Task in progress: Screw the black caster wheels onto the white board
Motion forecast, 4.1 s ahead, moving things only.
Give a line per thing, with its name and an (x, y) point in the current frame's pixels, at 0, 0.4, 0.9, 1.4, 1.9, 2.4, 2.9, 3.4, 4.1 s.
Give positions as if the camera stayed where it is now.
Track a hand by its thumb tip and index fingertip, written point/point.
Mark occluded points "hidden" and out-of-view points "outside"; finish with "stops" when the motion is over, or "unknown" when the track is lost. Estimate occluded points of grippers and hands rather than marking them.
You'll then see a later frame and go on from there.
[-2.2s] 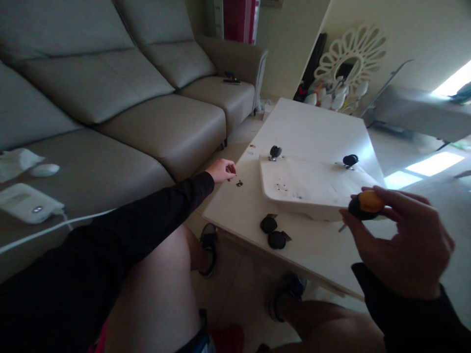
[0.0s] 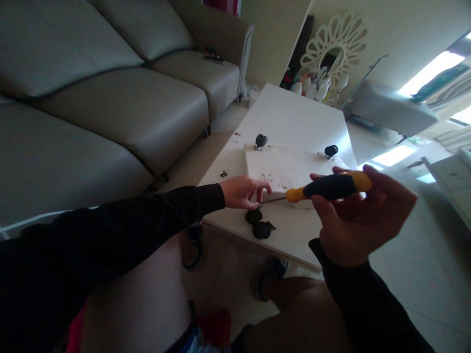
orange and black screwdriver: (316, 190) (316, 190) (316, 189) (329, 194) (336, 196) (335, 199) (330, 198) (322, 192) (368, 125)
black caster wheel: (254, 216) (254, 216) (254, 216) (254, 216) (251, 215) (244, 212) (242, 208) (243, 202) (264, 158)
small dark screw: (260, 204) (260, 205) (261, 204) (270, 209) (279, 214) (282, 219) (279, 225) (277, 221) (300, 170)
left hand: (256, 205)/(269, 198) (256, 205)/(270, 199) (257, 207)/(271, 200) (246, 211)/(252, 209) (242, 223)/(259, 214) (239, 219)/(253, 210) (233, 208)/(249, 203) (242, 211)/(242, 199) (266, 166)/(263, 153)
right hand: (309, 197)/(371, 169) (309, 196)/(367, 169) (314, 196)/(368, 166) (320, 195)/(394, 174) (329, 194)/(402, 172) (327, 196)/(400, 174) (320, 195)/(377, 172) (316, 189)/(354, 167) (381, 107)/(448, 77)

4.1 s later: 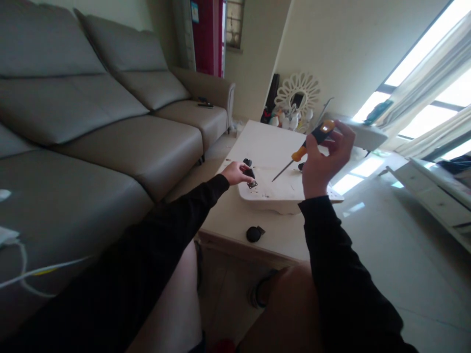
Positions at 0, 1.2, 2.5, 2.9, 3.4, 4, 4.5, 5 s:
orange and black screwdriver: (305, 149) (286, 161) (280, 163) (278, 164) (276, 163) stops
black caster wheel: (249, 176) (255, 184) stops
small dark screw: (273, 180) (263, 187) (257, 189) (257, 189) (258, 190) (258, 189) hidden hidden
left hand: (253, 182)/(249, 172) (253, 191)/(256, 181) (253, 190)/(257, 180) (253, 190)/(258, 180) (253, 189)/(258, 180) (254, 190)/(254, 180) stops
right hand: (307, 140)/(330, 126) (288, 156)/(305, 142) (280, 158)/(295, 143) (279, 157)/(293, 144) (276, 157)/(288, 142) (273, 153)/(282, 139) (275, 155)/(280, 140) (279, 154)/(284, 140)

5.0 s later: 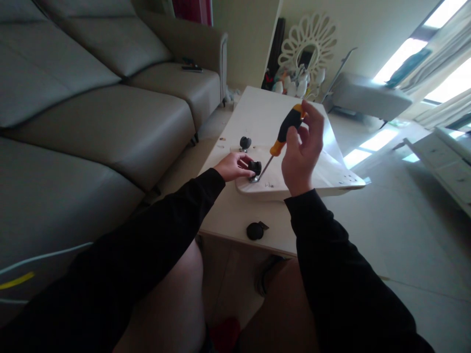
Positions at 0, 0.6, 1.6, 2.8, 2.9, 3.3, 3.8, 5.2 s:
right hand: (290, 128)/(300, 105) (282, 125)/(285, 99) (283, 129)/(294, 105) (284, 127)/(290, 105) (279, 128)/(289, 108) stops

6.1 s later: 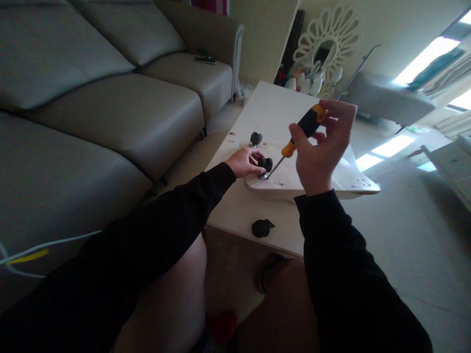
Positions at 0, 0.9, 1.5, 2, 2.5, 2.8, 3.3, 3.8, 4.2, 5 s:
right hand: (293, 125)/(316, 107) (295, 124)/(312, 106) (305, 123)/(309, 100) (300, 124)/(309, 99) (295, 123)/(306, 99) (301, 123)/(309, 100) (306, 125)/(316, 103) (302, 125)/(315, 106) (297, 125)/(315, 107) (291, 128)/(314, 109)

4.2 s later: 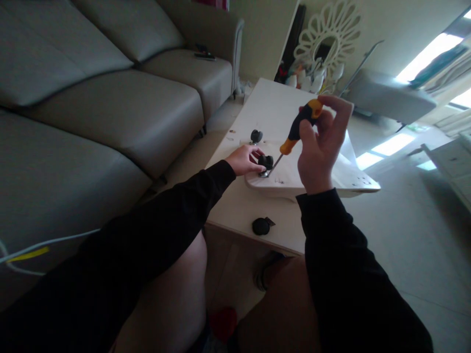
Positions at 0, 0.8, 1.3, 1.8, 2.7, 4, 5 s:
orange and black screwdriver: (293, 137) (292, 137) (291, 136) (294, 136) (294, 136) (295, 138) (317, 132)
left hand: (264, 171)/(264, 158) (264, 171)/(264, 159) (264, 171)/(265, 159) (264, 171)/(264, 159) (264, 171)/(264, 158) (264, 171)/(264, 159) (231, 159)/(225, 154)
right hand: (299, 122)/(317, 104) (292, 125)/(316, 105) (291, 125)/(314, 105) (298, 123)/(314, 98) (307, 121)/(322, 105) (299, 123)/(320, 105) (319, 125)/(354, 97)

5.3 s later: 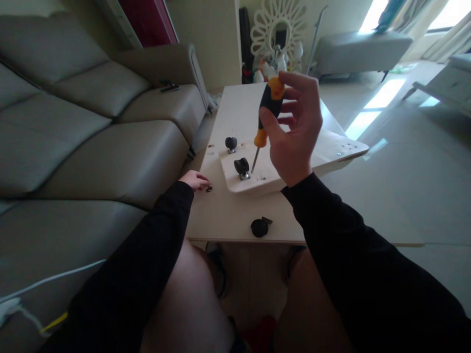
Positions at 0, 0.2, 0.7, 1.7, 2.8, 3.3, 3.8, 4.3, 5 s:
orange and black screwdriver: (265, 125) (265, 126) (263, 128) (262, 130) (259, 125) (253, 130) (248, 136) stops
small dark screw: hidden hidden hidden hidden (231, 177) (240, 184) stops
left hand: (218, 185)/(208, 184) (219, 187)/(209, 184) (208, 187)/(207, 180) (209, 184)/(206, 183) (234, 179)/(229, 177) (242, 187)/(237, 185) stops
right hand: (261, 115)/(275, 80) (261, 115)/(275, 79) (261, 120)/(272, 86) (259, 121)/(268, 87) (260, 110)/(276, 78) (252, 120)/(259, 88) (247, 127)/(250, 93) (246, 129)/(247, 95) (249, 126)/(247, 93)

